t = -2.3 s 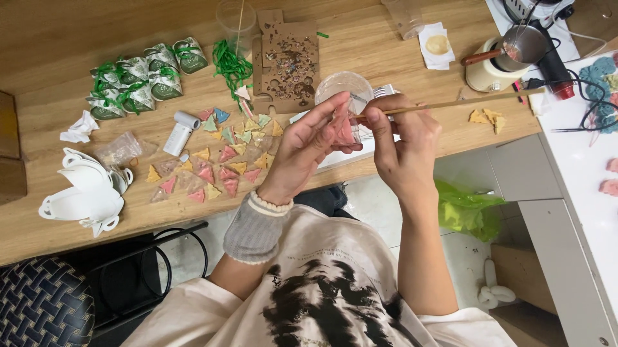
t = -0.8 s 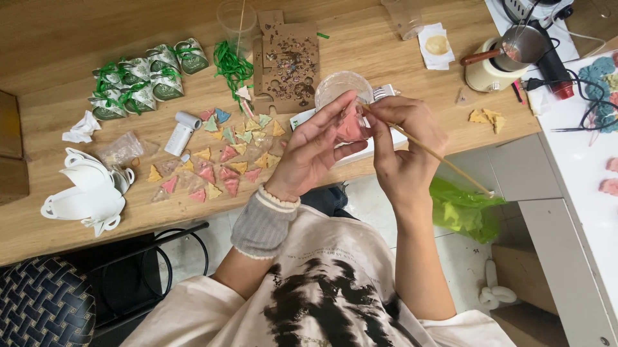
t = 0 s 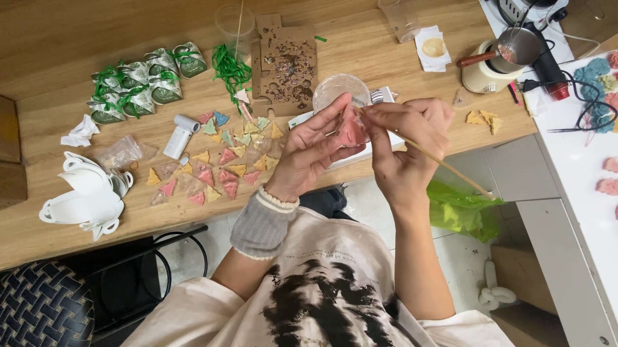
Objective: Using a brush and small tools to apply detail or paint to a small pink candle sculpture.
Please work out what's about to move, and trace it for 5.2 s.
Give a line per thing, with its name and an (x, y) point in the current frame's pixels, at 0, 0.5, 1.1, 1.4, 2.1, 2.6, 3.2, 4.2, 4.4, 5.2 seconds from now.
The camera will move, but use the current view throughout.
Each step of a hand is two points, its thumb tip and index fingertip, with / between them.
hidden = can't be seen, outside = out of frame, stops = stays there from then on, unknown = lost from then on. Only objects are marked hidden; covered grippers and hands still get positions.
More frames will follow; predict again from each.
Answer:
pink triangular candle in clear casing: (351, 129) (351, 129) (352, 124) (344, 120) (339, 119) (339, 121) (337, 117) (335, 116) (336, 116) (335, 125)
long thin wooden stick: (430, 155) (445, 141) (428, 161) (449, 148) (434, 143) (427, 142) (435, 142) (443, 130) (437, 133) (432, 137)
left hand: (337, 138)/(346, 97) (336, 140)/(346, 98) (342, 136)/(353, 94) (338, 139)/(339, 87) (339, 137)/(335, 88) (340, 137)/(335, 88) (345, 141)/(340, 92) (343, 139)/(338, 93) (344, 138)/(340, 94) (345, 142)/(328, 118)

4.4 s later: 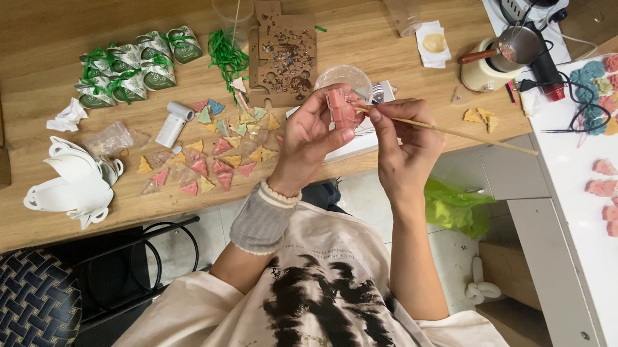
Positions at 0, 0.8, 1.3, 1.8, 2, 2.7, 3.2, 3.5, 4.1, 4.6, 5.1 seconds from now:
pink triangular candle in clear casing: (342, 109) (341, 118) (342, 121) (338, 121) (338, 122) (334, 120) (334, 120) (333, 120) (334, 119) (336, 122) (331, 119)
long thin wooden stick: (445, 130) (440, 134) (448, 130) (446, 134) (445, 135) (442, 136) (450, 129) (443, 140) (443, 140) (445, 146) (437, 138)
left hand: (350, 132)/(347, 87) (351, 137)/(334, 110) (352, 139)/(336, 112) (350, 137)/(335, 112) (348, 138)/(333, 114) (345, 135)/(328, 112) (344, 136)/(325, 114) (345, 137)/(325, 114) (343, 139)/(324, 114) (347, 141)/(327, 117) (344, 135)/(324, 113)
right hand: (374, 111)/(383, 111) (370, 110)/(377, 111) (372, 112)/(380, 112) (368, 117)/(377, 120) (367, 118)/(375, 119) (363, 123)/(374, 126) (366, 122)/(379, 125) (358, 131)/(370, 135) (362, 125)/(371, 130) (362, 125)/(371, 130) (355, 132)/(366, 134)

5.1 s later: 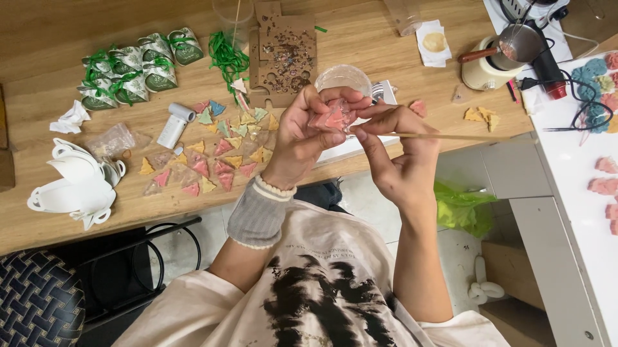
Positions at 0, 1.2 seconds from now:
left hand: (343, 134)/(324, 112) (348, 128)/(351, 99)
right hand: (355, 131)/(366, 133) (366, 123)/(372, 123)

